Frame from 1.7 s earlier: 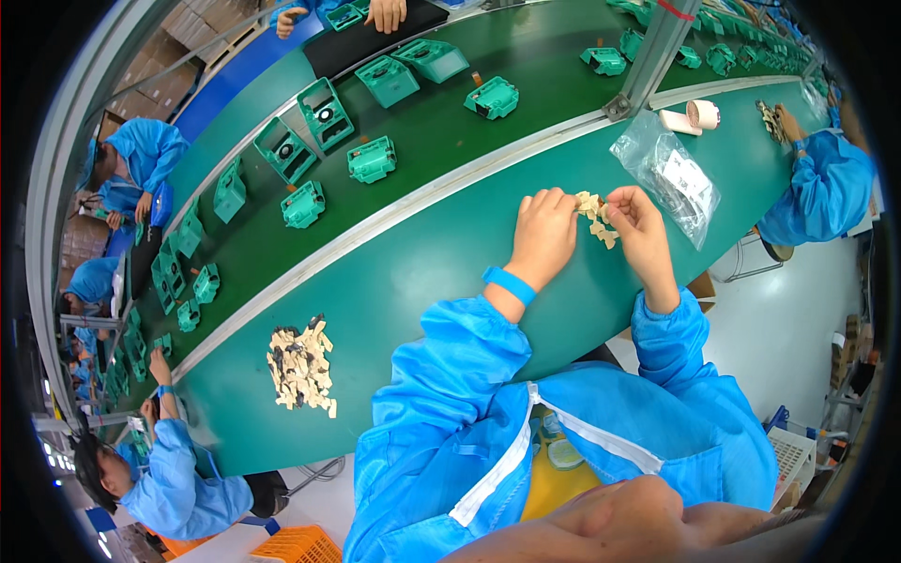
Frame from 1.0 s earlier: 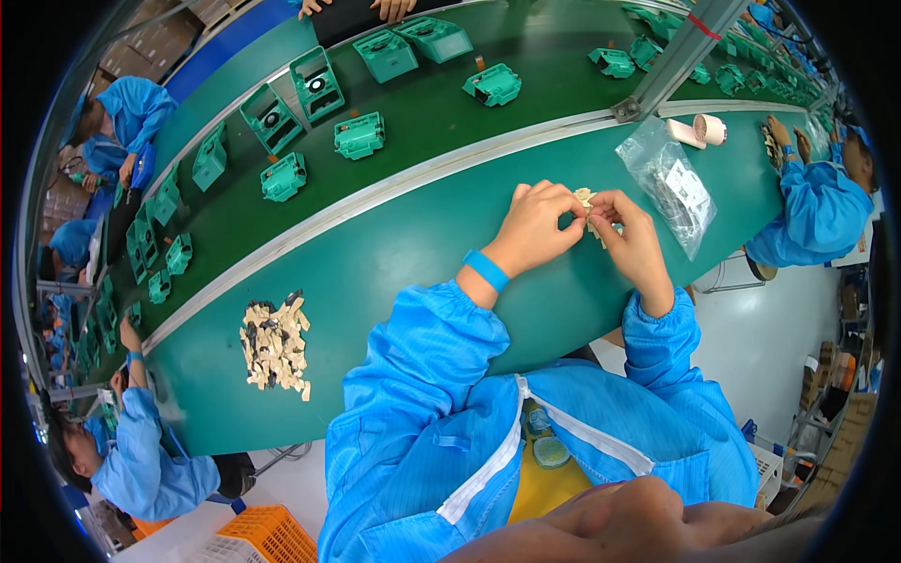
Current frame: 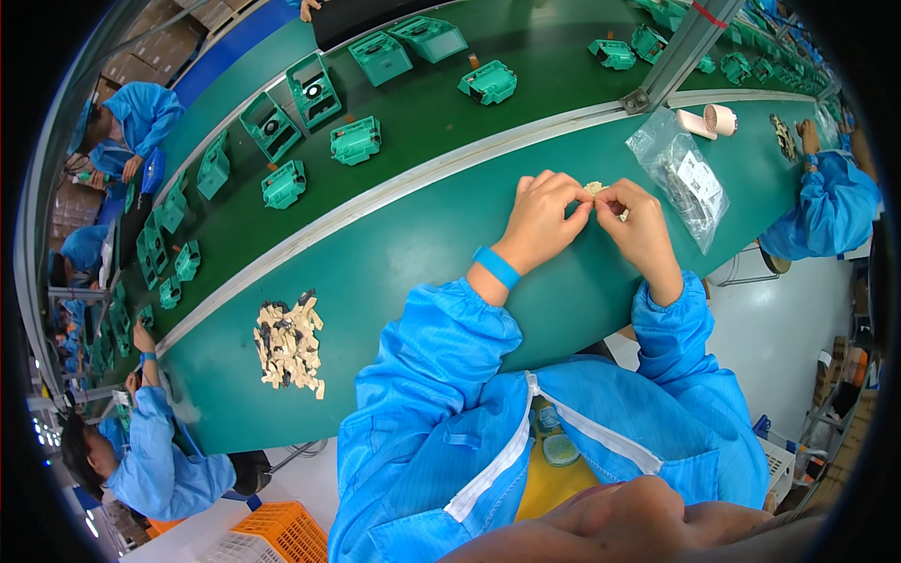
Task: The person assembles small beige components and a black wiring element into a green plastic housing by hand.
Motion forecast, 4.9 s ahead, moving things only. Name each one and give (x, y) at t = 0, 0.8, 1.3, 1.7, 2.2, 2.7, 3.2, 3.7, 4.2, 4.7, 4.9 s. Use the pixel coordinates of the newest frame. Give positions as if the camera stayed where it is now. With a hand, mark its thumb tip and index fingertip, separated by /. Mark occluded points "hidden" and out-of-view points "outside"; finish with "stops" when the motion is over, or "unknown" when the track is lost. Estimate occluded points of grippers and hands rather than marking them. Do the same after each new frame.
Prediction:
green plastic housing: (649, 44) (649, 44) (649, 44) (649, 44) (649, 44) (649, 44) (649, 44) (649, 44) (647, 49) (526, 268) (526, 268)
small black adhesive pad: (591, 201) (592, 194) (583, 189) (478, 198) (455, 211) (474, 230) (485, 229) (532, 64) (520, 99) (506, 136) (500, 152)
left hand: (587, 207)/(584, 204) (586, 198)/(584, 196) (575, 196)/(571, 191) (476, 210)/(470, 205) (453, 223)/(443, 217) (465, 238)/(448, 233) (471, 236)/(457, 228) (477, 242)/(468, 224) (496, 248)/(489, 229) (440, 217)/(408, 192) (481, 241)/(457, 193)
right hand: (601, 206)/(602, 203) (630, 190)/(631, 190) (638, 190)/(639, 181) (817, 406)/(837, 389) (747, 561)/(772, 552) (468, 188)/(507, 226) (481, 216)/(492, 230) (525, 118)/(535, 64) (645, 38)/(665, 20) (511, 242)/(463, 204) (522, 191)/(510, 155)

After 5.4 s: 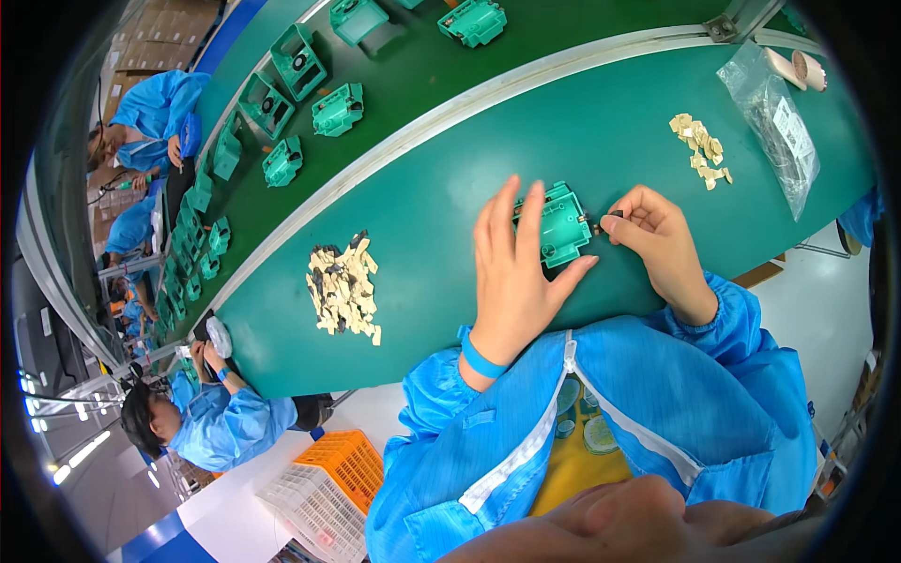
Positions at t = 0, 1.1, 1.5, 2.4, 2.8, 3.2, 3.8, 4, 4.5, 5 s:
small black adhesive pad: (615, 215) (608, 220) (606, 219) (607, 221) (608, 218) (607, 218) (607, 224) (595, 234) (585, 248) (589, 245)
left hand: (580, 259)/(534, 185) (571, 245)/(564, 194) stops
right hand: (605, 219)/(614, 219) (599, 233)/(611, 225) (599, 233)/(610, 227) (600, 234)/(610, 228) (605, 229)/(617, 227) (608, 225)/(617, 225) (607, 227)/(611, 230) (597, 239)/(603, 243) (592, 253)/(599, 254) (597, 252)/(605, 250)

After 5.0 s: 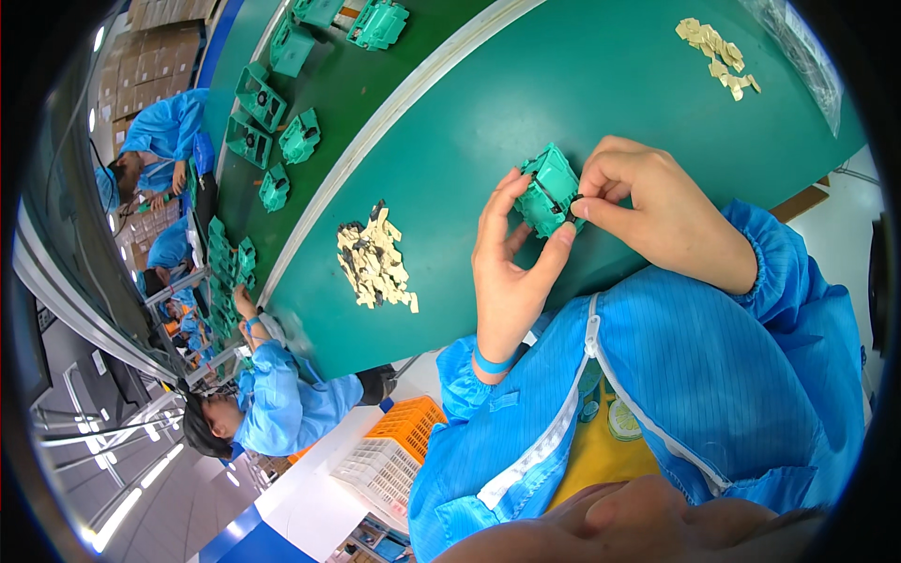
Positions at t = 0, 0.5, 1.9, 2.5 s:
green plastic housing: (548, 191) (548, 190) (580, 169) (586, 168)
small black adhesive pad: (574, 203) (574, 207) (595, 184) hidden
left hand: (562, 230)/(524, 175) (564, 228)/(525, 172) (599, 213)/(544, 142) (619, 202)/(573, 132)
right hand: (582, 209)/(594, 204) (585, 212)/(596, 206) (594, 155)/(585, 135) (626, 161)/(586, 123)

